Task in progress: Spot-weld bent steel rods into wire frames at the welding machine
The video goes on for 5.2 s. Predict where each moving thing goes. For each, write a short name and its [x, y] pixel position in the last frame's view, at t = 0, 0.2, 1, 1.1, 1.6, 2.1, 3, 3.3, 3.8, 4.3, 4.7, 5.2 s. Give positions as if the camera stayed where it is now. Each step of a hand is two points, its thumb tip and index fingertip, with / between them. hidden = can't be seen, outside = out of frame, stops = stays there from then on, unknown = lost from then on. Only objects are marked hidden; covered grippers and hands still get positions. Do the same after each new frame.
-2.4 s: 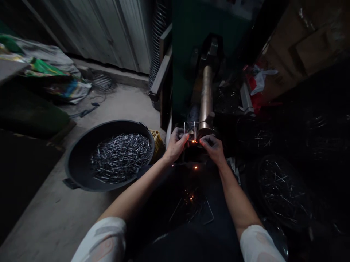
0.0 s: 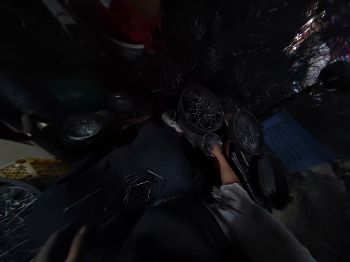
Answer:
bent steel wire frame: hidden hidden hidden [92, 170] [61, 184] [50, 181] [43, 177] [37, 175] [28, 173] [16, 169] [12, 167] outside
bunch of bent steel rods: hidden hidden [211, 137] [199, 129] [110, 187] [106, 180] [99, 177] [96, 176] [93, 173] [84, 168] [83, 166] [64, 127]
right hand: [208, 148]/[211, 146] [211, 148]/[213, 146] [205, 138]/[208, 138] [193, 134]/[195, 133] [95, 198]/[69, 195] [89, 191]/[65, 188] [83, 189]/[57, 184] [78, 188]/[52, 183] [75, 184]/[50, 178] [67, 180]/[40, 174] [62, 179]/[33, 173] [31, 137]/[42, 137]

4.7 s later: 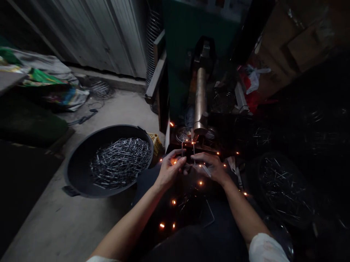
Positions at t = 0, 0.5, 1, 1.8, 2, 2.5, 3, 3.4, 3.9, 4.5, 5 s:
bent steel wire frame: [188, 151] [187, 133] [178, 135] hidden hidden hidden hidden hidden hidden hidden hidden
bent steel wire frame: hidden hidden hidden hidden [170, 169] [189, 162] [189, 155] [188, 152] [188, 150] [187, 133] [181, 135]
bunch of bent steel rods: [206, 170] [209, 145] [215, 156] [214, 165] [204, 171] [203, 182] [205, 174] [205, 171] [204, 169] [208, 147] [217, 158]
left hand: [188, 158]/[186, 152] [189, 136]/[186, 133] [177, 138]/[174, 135] [161, 196]/[163, 192] [168, 177]/[167, 178] [188, 169]/[185, 170] [189, 163]/[186, 163] [188, 161]/[185, 161] [188, 157]/[185, 158] [189, 135]/[184, 138] [180, 138]/[175, 140]
right hand: [194, 169]/[191, 159] [199, 143]/[198, 144] [205, 153]/[204, 150] [212, 170]/[214, 166] [204, 178]/[204, 174] [195, 180]/[192, 169] [195, 175]/[192, 164] [194, 172]/[191, 162] [193, 168]/[191, 159] [198, 143]/[197, 143] [209, 154]/[209, 152]

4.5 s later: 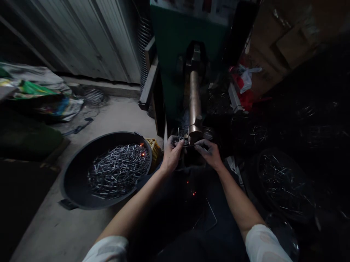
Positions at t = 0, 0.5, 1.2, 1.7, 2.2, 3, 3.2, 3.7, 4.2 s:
bent steel wire frame: hidden hidden hidden hidden [188, 170] [188, 162] [188, 162] [187, 158] [187, 155]
bunch of bent steel rods: [206, 149] [215, 159] [224, 164] [221, 164] [203, 185] [203, 180] [203, 180] [203, 175] [202, 171]
left hand: [185, 139]/[181, 141] [177, 142]/[172, 144] [194, 204]/[191, 197] [179, 204]/[180, 197] [189, 174]/[188, 172] [190, 169]/[189, 165] [190, 168]/[189, 164] [189, 164]/[188, 160] [189, 160]/[189, 157]
right hand: [196, 146]/[195, 146] [207, 156]/[207, 154] [217, 165]/[218, 164] [216, 166]/[218, 163] [196, 188]/[192, 175] [195, 182]/[192, 168] [195, 181]/[191, 168] [194, 178]/[191, 165] [194, 175]/[191, 162]

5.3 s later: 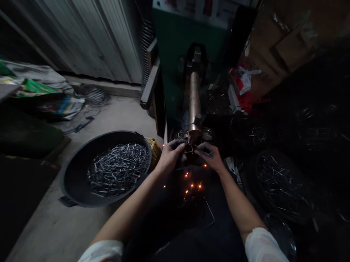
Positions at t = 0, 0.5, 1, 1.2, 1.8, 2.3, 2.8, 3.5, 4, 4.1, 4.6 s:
bent steel wire frame: hidden hidden hidden hidden [182, 177] [187, 168] [187, 163] [186, 155] stops
bunch of bent steel rods: [203, 151] [203, 145] [225, 166] [223, 168] [206, 175] hidden hidden hidden hidden hidden hidden
left hand: [187, 144]/[187, 142] [185, 136]/[184, 137] [132, 157]/[138, 161] [187, 199]/[184, 196] [185, 185]/[184, 189] [191, 177]/[192, 170] [190, 170]/[191, 162] [188, 161]/[190, 153] unknown
right hand: [195, 151]/[197, 152] [194, 142]/[194, 143] [221, 169]/[223, 165] [219, 169]/[223, 165] [210, 180]/[207, 175] [193, 188]/[190, 169] [193, 181]/[190, 163] [192, 172]/[190, 154] [192, 172]/[190, 154] stops

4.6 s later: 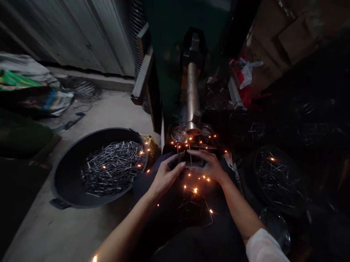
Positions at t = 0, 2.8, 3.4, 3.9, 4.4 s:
bent steel wire frame: hidden hidden [192, 173] [187, 165] [186, 165]
bunch of bent steel rods: hidden hidden [245, 183] [211, 166] [206, 182]
left hand: [187, 163]/[186, 153] [175, 225]/[179, 213] [195, 185]/[190, 185] [189, 176]/[185, 178] [186, 172]/[181, 175]
right hand: [190, 169]/[189, 152] [271, 233]/[275, 232] [241, 182]/[240, 182] [207, 173]/[209, 171] [196, 183]/[192, 172]

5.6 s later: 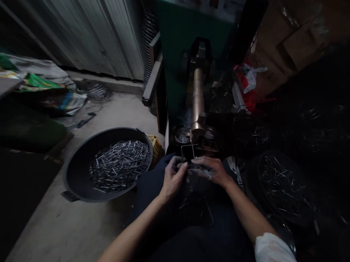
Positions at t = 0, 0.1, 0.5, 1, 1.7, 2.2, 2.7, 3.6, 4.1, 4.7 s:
bent steel wire frame: [188, 154] [188, 152] [187, 153] [186, 135] [139, 150] hidden hidden hidden hidden hidden
bent steel wire frame: hidden hidden hidden hidden hidden hidden [193, 186] [194, 190] [191, 165] [189, 156]
bunch of bent steel rods: [205, 172] [204, 172] [205, 171] [209, 146] [223, 162] [221, 164] [213, 181] [221, 177] [204, 182] [203, 175]
left hand: [188, 163]/[185, 163] [188, 162]/[185, 162] [188, 160]/[185, 160] [187, 138]/[183, 140] [140, 151]/[140, 157] [188, 203]/[188, 204] [190, 186]/[189, 187] [184, 201]/[189, 196] [191, 174]/[188, 175] [189, 167]/[185, 168]
right hand: [195, 173]/[191, 163] [196, 172]/[191, 161] [194, 169]/[191, 159] [199, 143]/[198, 145] [214, 163]/[214, 160] [213, 166]/[218, 164] [206, 184]/[203, 175] [214, 178]/[213, 173] [196, 182]/[192, 171] [194, 175]/[191, 162]

